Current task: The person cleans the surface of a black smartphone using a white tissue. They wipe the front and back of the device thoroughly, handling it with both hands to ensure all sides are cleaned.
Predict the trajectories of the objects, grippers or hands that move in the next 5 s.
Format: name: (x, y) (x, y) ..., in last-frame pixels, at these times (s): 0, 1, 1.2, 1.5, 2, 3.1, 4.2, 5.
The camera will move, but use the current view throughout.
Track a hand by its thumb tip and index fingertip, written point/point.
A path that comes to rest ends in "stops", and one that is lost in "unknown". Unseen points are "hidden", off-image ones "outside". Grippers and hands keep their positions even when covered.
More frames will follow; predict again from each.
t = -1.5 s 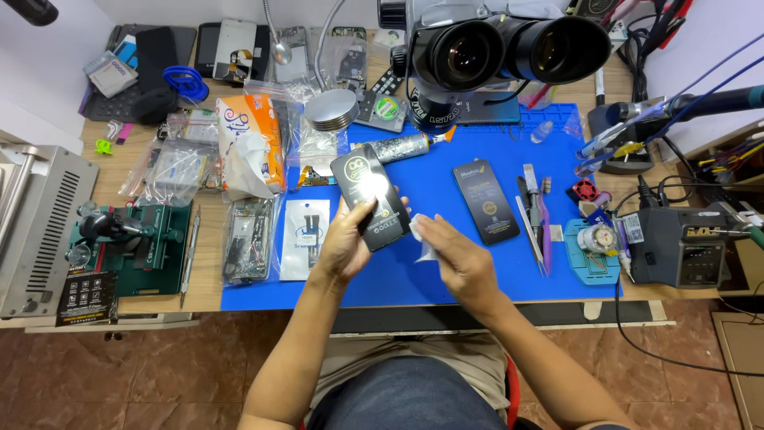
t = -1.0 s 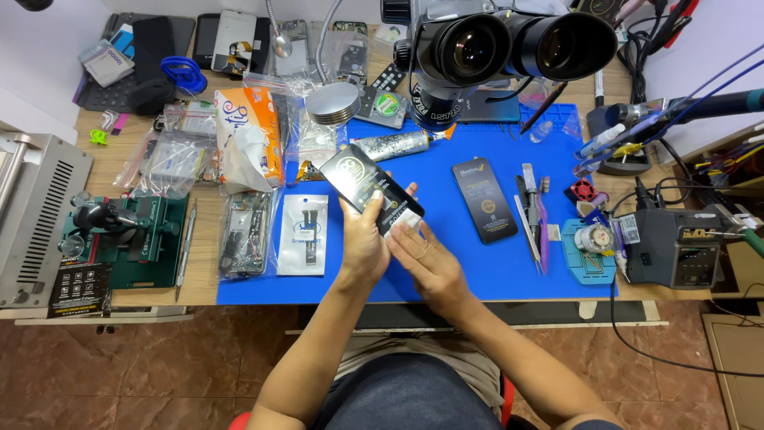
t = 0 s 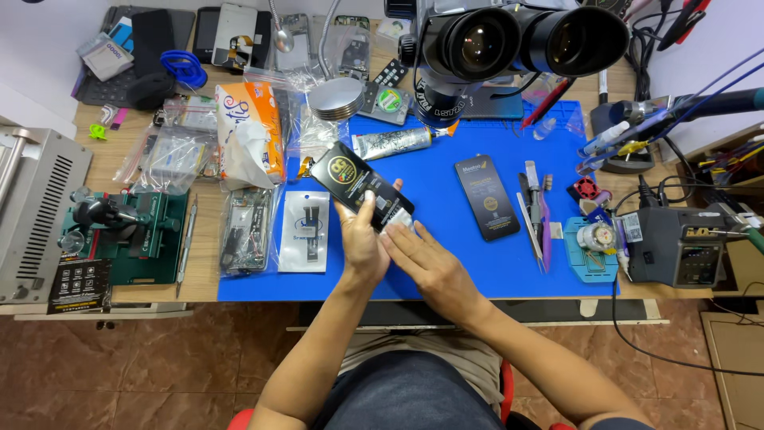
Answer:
black smartphone with gold-printed screen film: (362, 188) (361, 187) (361, 195) (364, 194) (377, 214) (415, 247) (412, 240) (395, 222)
crumpled white tissue: (399, 222) (404, 216) (405, 216) (406, 215) (456, 216) (418, 211) (426, 172) (414, 223)
left hand: (373, 191)/(346, 173) (385, 197)/(353, 172) (383, 201)/(348, 175) (383, 200)/(349, 174) (390, 227)/(371, 192) (413, 268)/(419, 222) (410, 265)/(410, 217) (393, 238)/(393, 200)
right hand: (404, 257)/(383, 242) (408, 251)/(384, 238) (416, 245)/(393, 232) (409, 252)/(386, 237) (472, 214)/(448, 198) (421, 240)/(390, 235) (429, 194)/(408, 183) (425, 251)/(399, 247)

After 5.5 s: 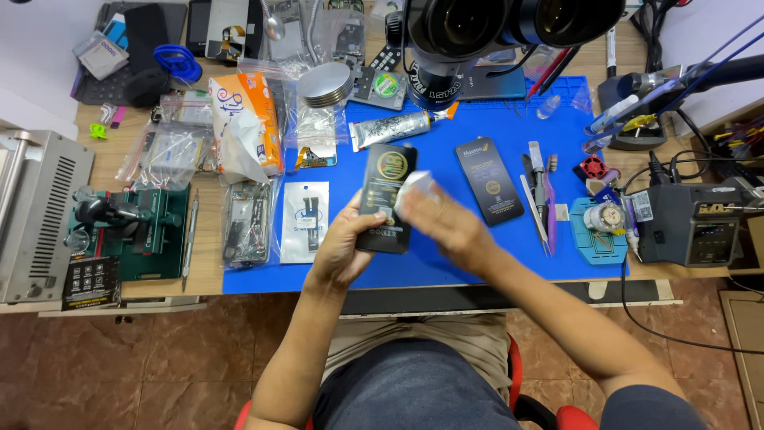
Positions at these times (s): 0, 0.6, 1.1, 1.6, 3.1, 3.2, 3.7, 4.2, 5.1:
black smartphone with gold-printed screen film: (387, 198) (355, 185) (362, 184) (371, 184) (393, 225) (390, 221) (372, 194) (376, 197) (391, 224)
crumpled white tissue: (415, 190) (405, 206) (398, 206) (401, 213) (452, 170) (424, 213) (389, 279) (436, 234) (435, 233)
left hand: (388, 213)/(384, 177) (372, 196)/(348, 169) (378, 197)/(355, 170) (388, 199)/(366, 169) (392, 227)/(398, 201) (387, 219)/(392, 192) (372, 199)/(372, 179) (371, 199)/(367, 180) (333, 199)/(341, 173)
right hand: (424, 219)/(398, 211) (411, 239)/(386, 222) (399, 239)/(375, 230) (397, 249)/(374, 241) (445, 200)/(417, 186) (412, 247)/(390, 242) (393, 317)/(371, 317) (451, 211)/(437, 200) (422, 218)/(420, 207)

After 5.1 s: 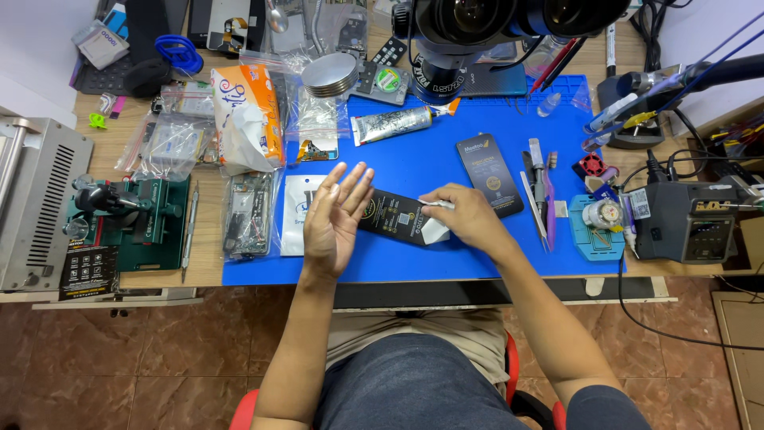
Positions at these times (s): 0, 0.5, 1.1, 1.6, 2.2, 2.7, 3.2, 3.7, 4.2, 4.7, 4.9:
crumpled white tissue: (436, 226) (414, 192) (419, 181) (424, 159) (427, 178) (434, 191) stops
left hand: (335, 189)/(343, 164) (388, 197)/(387, 164) (392, 191)/(383, 155) (388, 181)/(380, 147) (379, 180)/(376, 154) (399, 168)/(389, 144) (409, 183)/(392, 148) (402, 185)/(395, 146) (385, 181)/(391, 146) (386, 181)/(395, 152) (397, 186)/(401, 158)
right hand: (422, 210)/(420, 200) (408, 200)/(400, 185) (411, 160)/(406, 162) (422, 145)/(412, 145) (436, 147)/(423, 140) (418, 167)/(412, 147) (421, 149)/(404, 151) (418, 132)/(403, 160) (410, 142)/(391, 143) (412, 150)/(399, 160) (430, 139)/(407, 161)

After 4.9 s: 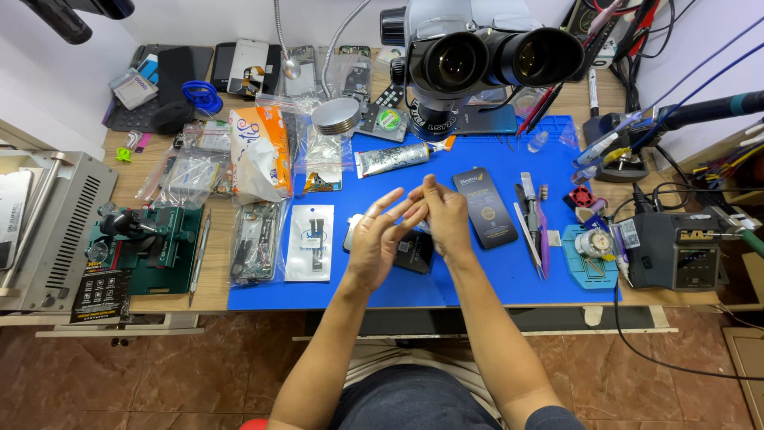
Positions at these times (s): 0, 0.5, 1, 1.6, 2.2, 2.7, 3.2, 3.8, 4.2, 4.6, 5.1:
crumpled white tissue: (424, 226) (424, 226) (424, 226) (424, 226) (424, 226) (424, 226) (424, 226) (459, 200) (478, 214) (487, 213) (455, 205)
left hand: (397, 217)/(401, 191) (397, 193)/(394, 176) (393, 175)/(413, 202) (393, 176)/(422, 180) (387, 181)/(393, 163) (390, 181)/(384, 165) (356, 192)/(371, 226) (398, 239)/(397, 206) (396, 271)/(402, 221) (404, 236)/(395, 216) (391, 226)/(395, 208)
right hand: (428, 174)/(407, 194) (478, 196)/(442, 171) (420, 224)/(437, 183) (432, 213)/(446, 177) (410, 215)/(411, 179) (423, 217)/(428, 223) (456, 196)/(460, 230) (468, 198)/(461, 197) (463, 218)/(467, 220) (491, 216)/(478, 201) (464, 205)/(450, 199)

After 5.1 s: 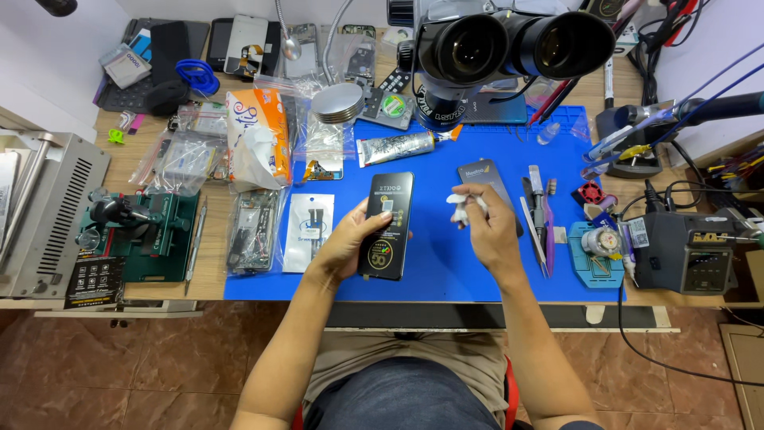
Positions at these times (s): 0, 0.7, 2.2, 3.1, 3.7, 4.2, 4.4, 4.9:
black smartphone with gold-printed screen film: (386, 226) (380, 244) (370, 218) (365, 182) (349, 185) (351, 184) (352, 182) (356, 180)
crumpled white tissue: (462, 208) (418, 202) (382, 251) (410, 222) (399, 211) (402, 211) (393, 212) (400, 225)
left hand: (392, 219)/(396, 200) (393, 227)/(391, 193) (382, 210)/(368, 179) (386, 194)/(373, 160) (380, 194)/(353, 161) (371, 194)/(359, 167) (372, 189)/(362, 163) (376, 185)/(361, 163)
right hand: (468, 199)/(454, 192) (420, 189)/(412, 183) (398, 256)/(380, 251) (419, 215)/(417, 204) (411, 208)/(405, 198) (414, 199)/(406, 192) (403, 207)/(393, 197) (400, 216)/(403, 207)

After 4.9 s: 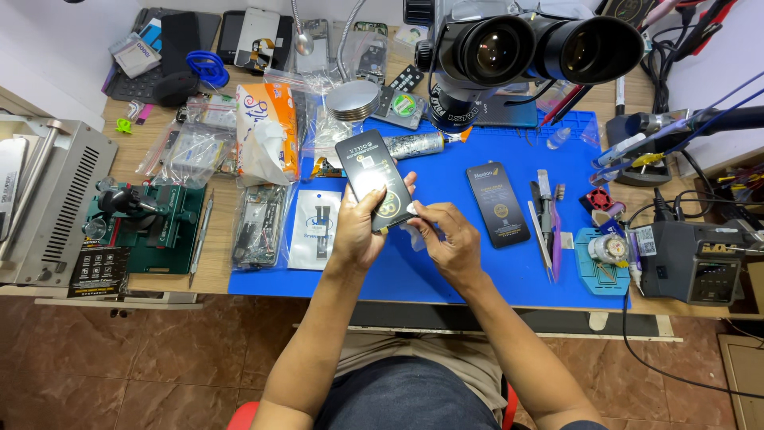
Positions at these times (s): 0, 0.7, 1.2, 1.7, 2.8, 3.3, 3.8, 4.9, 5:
black smartphone with gold-printed screen film: (375, 180) (371, 186) (396, 197) (403, 241) (394, 216) (397, 220) (397, 208) (373, 194) (373, 194)
crumpled white tissue: (415, 227) (428, 244) (450, 230) (464, 216) (411, 240) (428, 200) (403, 241) (396, 275) (414, 254)
left hand: (388, 186)/(373, 163) (382, 186)/(363, 169) (336, 196)/(363, 179) (405, 242)/(407, 209) (400, 211)/(388, 177) (401, 215)/(396, 184) (398, 205)/(397, 182) (375, 190)/(348, 171) (377, 192)/(343, 172)
right hand: (411, 218)/(415, 208) (431, 228)/(430, 225) (449, 202)/(441, 205) (454, 189)/(448, 188) (414, 240)/(400, 231) (437, 202)/(425, 190) (413, 244)/(399, 236) (397, 271)/(388, 265) (423, 251)/(420, 238)

